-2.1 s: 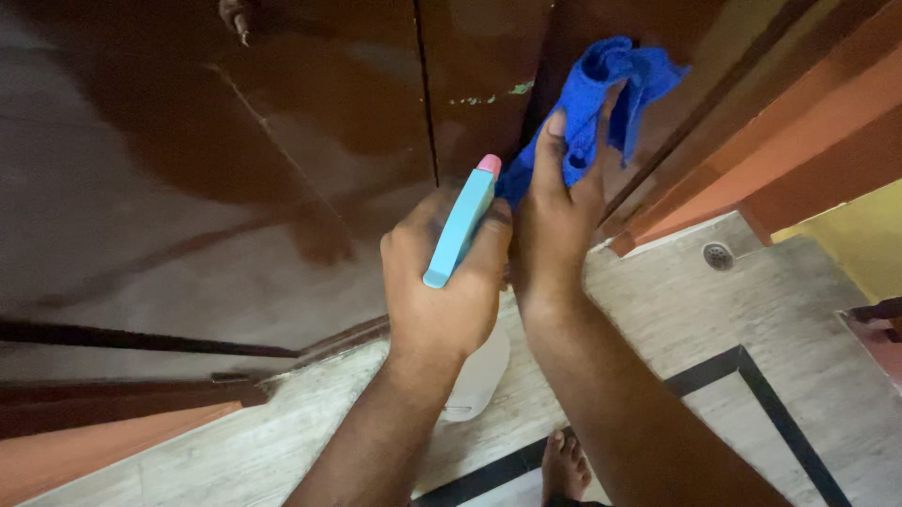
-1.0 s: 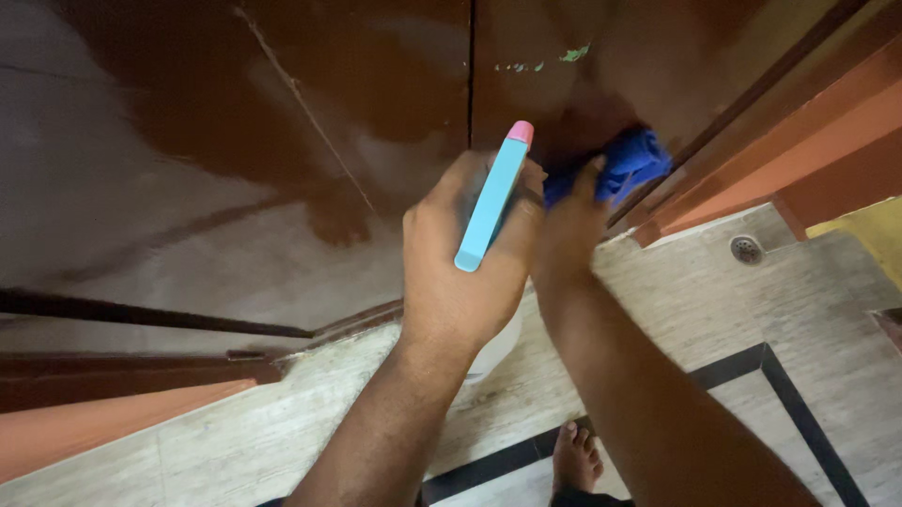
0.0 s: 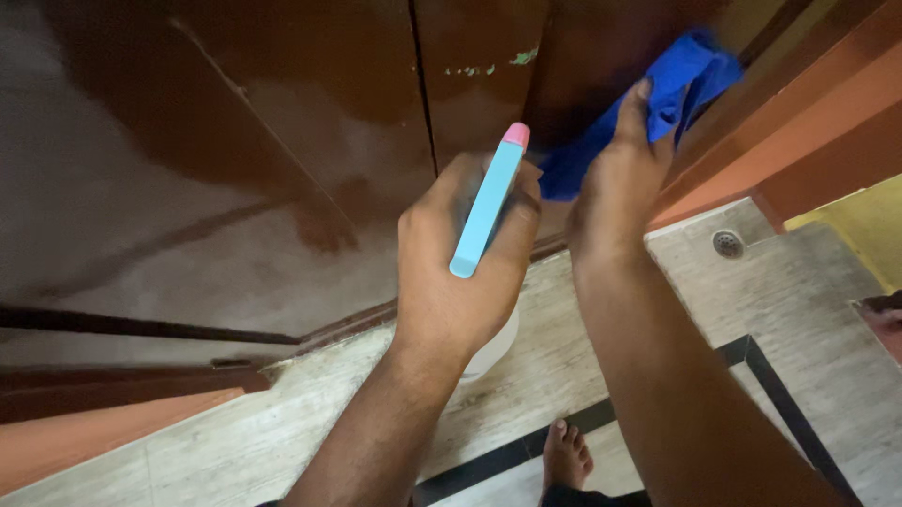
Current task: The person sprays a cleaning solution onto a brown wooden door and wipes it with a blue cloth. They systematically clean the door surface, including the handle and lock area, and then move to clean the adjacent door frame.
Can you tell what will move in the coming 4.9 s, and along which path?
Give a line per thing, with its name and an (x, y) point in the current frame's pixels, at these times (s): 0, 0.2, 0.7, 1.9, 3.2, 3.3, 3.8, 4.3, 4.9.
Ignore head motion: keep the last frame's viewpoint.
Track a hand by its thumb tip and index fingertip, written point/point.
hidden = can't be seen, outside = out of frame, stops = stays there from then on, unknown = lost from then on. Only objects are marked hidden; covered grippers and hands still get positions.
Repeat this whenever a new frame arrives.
white spray bottle with blue and pink sprayer: (482, 217) (479, 221) (467, 222) (587, 173) (680, 44) (697, 27) (704, 28) (655, 72) (625, 66)
blue cloth: (662, 99) (676, 40) (618, 89) (738, 21) (689, 103) (691, 95) outside (662, 122) (677, 79)
left hand: (523, 200)/(527, 182) (521, 195)/(521, 181) (514, 191)/(511, 175) (637, 155)/(640, 126) (763, 26)/(720, 40) (770, 20)/(721, 49) (779, 29)/(741, 52) (715, 75)/(681, 104) (711, 65)/(677, 94)
right hand: (644, 89)/(654, 64) (623, 63)/(685, 20) (558, 150)/(590, 94) (669, 54)/(735, 4) (677, 93)/(679, 79) (679, 91)/(674, 84) (669, 63)/outside (633, 128)/(662, 109) (651, 83)/(694, 52)

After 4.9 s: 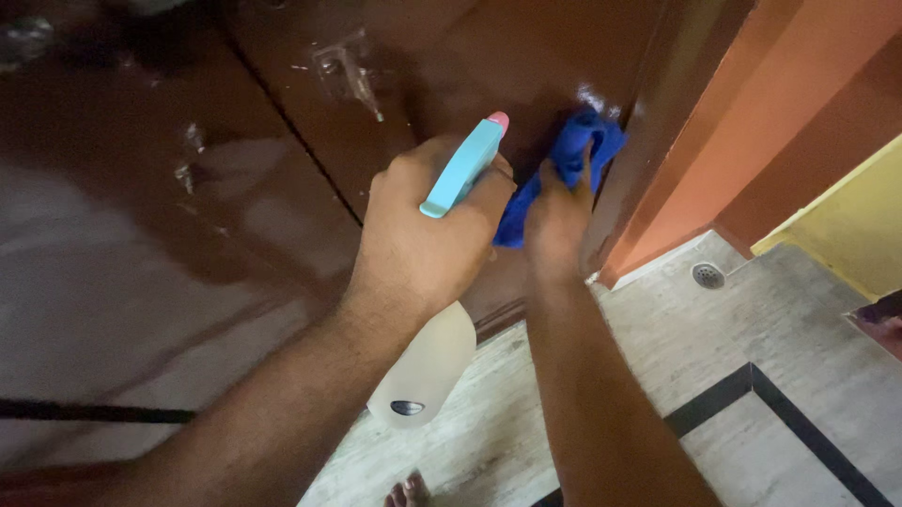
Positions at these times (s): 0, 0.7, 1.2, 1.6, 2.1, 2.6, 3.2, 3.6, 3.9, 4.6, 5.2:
white spray bottle with blue and pink sprayer: (455, 177) (298, 214) (179, 245) (114, 280) (160, 302) (194, 297) (172, 291) (185, 299) (195, 321) (187, 317) (208, 300)
blue cloth: (571, 155) (505, 104) outside (338, 67) (418, 207) (416, 201) (349, 131) (389, 171) (437, 231) (395, 156) (390, 167)
left hand: (499, 172)/(500, 186) (354, 194)/(382, 198) (237, 224)/(266, 245) (176, 244)/(220, 240) (208, 263)/(255, 260) (239, 276)/(274, 271) (218, 272)/(255, 254) (233, 272)/(252, 262) (237, 291)/(268, 291) (231, 295)/(261, 288) (257, 274)/(274, 277)
right hand: (549, 162)/(580, 134) (525, 83)/(522, 56) (327, 116)/(361, 19) (263, 166)/(233, 102) (389, 271)/(367, 241) (381, 269)/(363, 241) (288, 234)/(288, 185) (339, 265)/(335, 220) (413, 292)/(396, 263) (343, 225)/(344, 185) (333, 241)/(335, 196)

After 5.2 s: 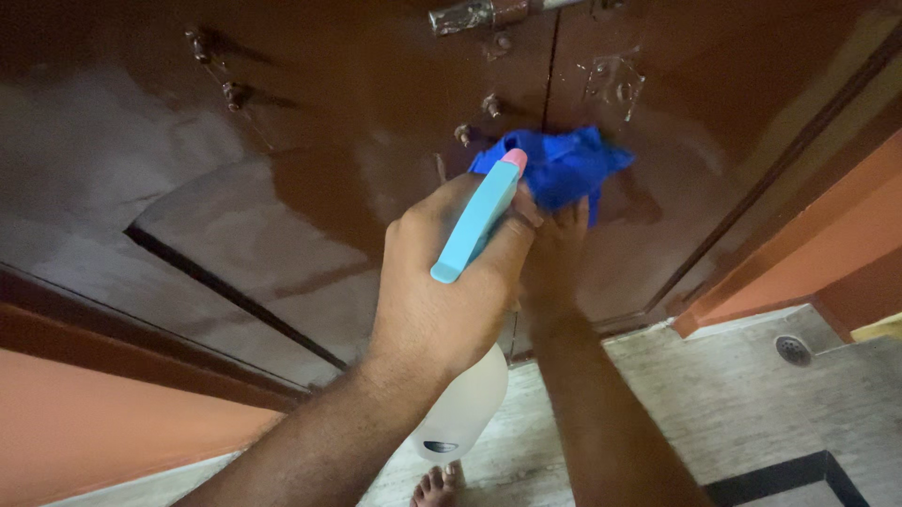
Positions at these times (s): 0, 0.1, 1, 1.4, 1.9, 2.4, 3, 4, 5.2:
white spray bottle with blue and pink sprayer: (471, 230) (471, 229) (451, 248) (436, 249) (453, 271) (464, 293) (463, 306) (468, 312) (466, 315)
blue cloth: (561, 165) (565, 188) (573, 193) (557, 150) (550, 248) (583, 208) (560, 235) (561, 274) (562, 227)
left hand: (525, 216)/(519, 224) (514, 226)/(524, 225) (492, 232)/(495, 237) (479, 234)/(486, 225) (482, 267)/(490, 256) (481, 291)/(486, 281) (485, 294)/(484, 282) (489, 301)/(489, 290) (487, 301)/(488, 289)
right hand: (490, 218)/(502, 180) (492, 238)/(505, 199) (507, 228)/(523, 194) (474, 217)/(503, 167) (497, 305)/(505, 269) (539, 231)/(578, 196) (509, 266)/(531, 233) (597, 245)/(579, 237) (577, 190)/(596, 168)

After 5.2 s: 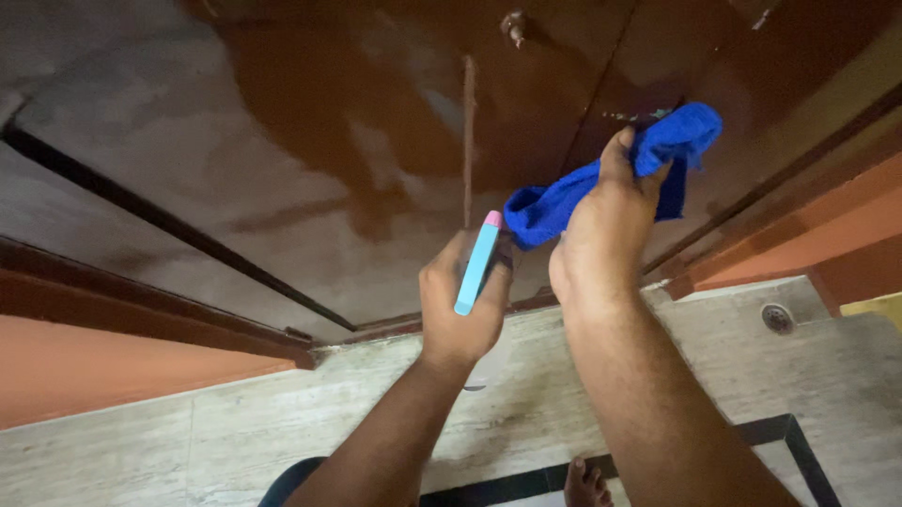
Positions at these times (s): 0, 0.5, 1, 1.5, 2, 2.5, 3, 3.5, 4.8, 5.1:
white spray bottle with blue and pink sprayer: (475, 273) (471, 280) (466, 280) (467, 279) (462, 288) (488, 292) (497, 283) (487, 280) (479, 266) (479, 273)
blue cloth: (599, 176) (604, 173) (564, 248) (552, 251) (532, 216) (606, 190) (580, 242) (551, 264) (567, 229) (563, 239)
left hand: (501, 259)/(503, 244) (495, 266)/(493, 256) (489, 271)/(488, 264) (491, 268)/(492, 253) (491, 274)/(488, 260) (509, 287)/(512, 271) (513, 284)/(516, 284) (504, 279)/(510, 272) (502, 262)/(500, 259) (505, 265)/(507, 260)
right hand: (630, 131)/(652, 104) (632, 141)/(642, 117) (599, 216)/(591, 203) (593, 215)/(559, 196) (615, 172)/(563, 144) (711, 128)/(652, 91) (637, 203)/(597, 195) (594, 239)/(553, 220) (633, 196)/(584, 175) (620, 205)/(578, 179)

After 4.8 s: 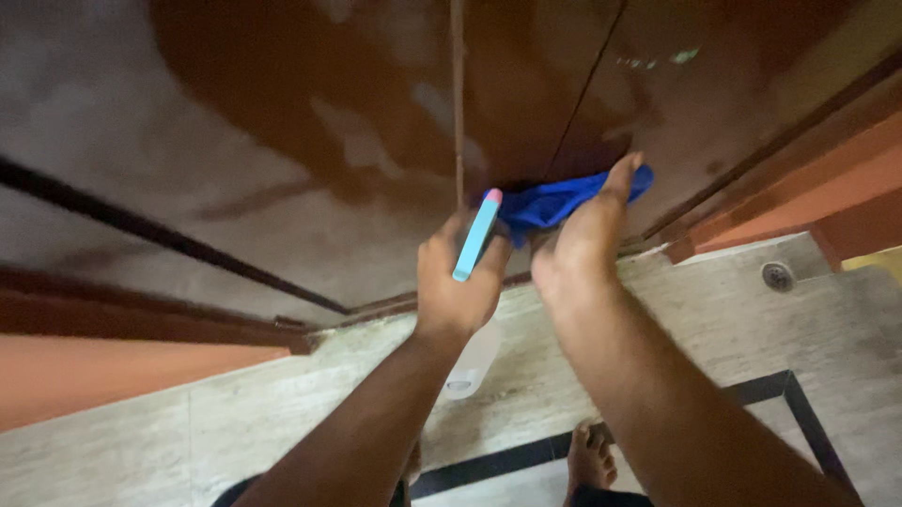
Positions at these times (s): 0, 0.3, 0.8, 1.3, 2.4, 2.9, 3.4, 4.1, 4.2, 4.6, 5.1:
white spray bottle with blue and pink sprayer: (474, 245) (474, 252) (478, 255) (485, 258) (492, 270) (503, 273) (506, 273) (524, 278) (519, 278) (514, 267) (504, 231)
blue cloth: (567, 199) (563, 209) (552, 231) (550, 238) (729, 112) (730, 159) (668, 199) (685, 172) (713, 154) (806, 100) (658, 172)
left hand: (499, 239)/(496, 236) (502, 242)/(504, 236) (505, 247)/(510, 231) (512, 248)/(519, 234) (520, 259)/(528, 251) (534, 257)/(542, 244) (545, 248)/(547, 244) (568, 250)/(567, 247) (564, 250)/(560, 250) (553, 240)/(555, 238) (559, 191)/(558, 204)
right hand: (639, 158)/(583, 137) (625, 169)/(576, 142) (601, 199)/(552, 188) (605, 207)/(553, 194) (750, 93)/(769, 82) (775, 127)/(794, 103) (705, 179)/(704, 165) (736, 139)/(742, 124) (767, 120)/(777, 99) (799, 87)/(833, 76) (692, 151)/(695, 139)

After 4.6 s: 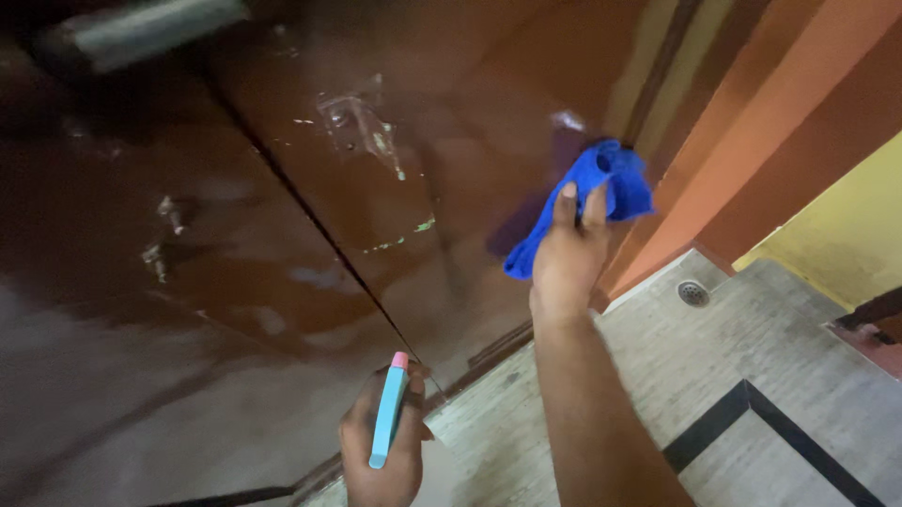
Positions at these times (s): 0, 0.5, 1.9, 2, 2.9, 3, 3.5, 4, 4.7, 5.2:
white spray bottle with blue and pink sprayer: (386, 421) (347, 404) (160, 454) (177, 444) (132, 448) (113, 460) (85, 477) (89, 461) (74, 476) (82, 476)
blue cloth: (584, 190) (514, 267) (434, 215) (385, 250) (434, 207) (431, 205) (404, 223) (386, 300) (318, 280) (353, 277)
left hand: (414, 382)/(423, 374) (381, 352)/(397, 354) (197, 396)/(217, 368) (213, 384)/(236, 370) (174, 407)/(198, 384) (159, 415)/(184, 391) (120, 420)/(150, 429) (123, 409)/(153, 381) (103, 414)/(132, 401) (119, 415)/(138, 397)
right hand: (570, 185)/(595, 167) (530, 244)/(532, 232) (371, 263)/(394, 224) (331, 319)/(341, 283) (390, 255)/(410, 207) (381, 253)/(410, 204) (333, 278)/(378, 225) (366, 360)/(336, 332) (296, 334)/(267, 321) (334, 332)/(301, 311)

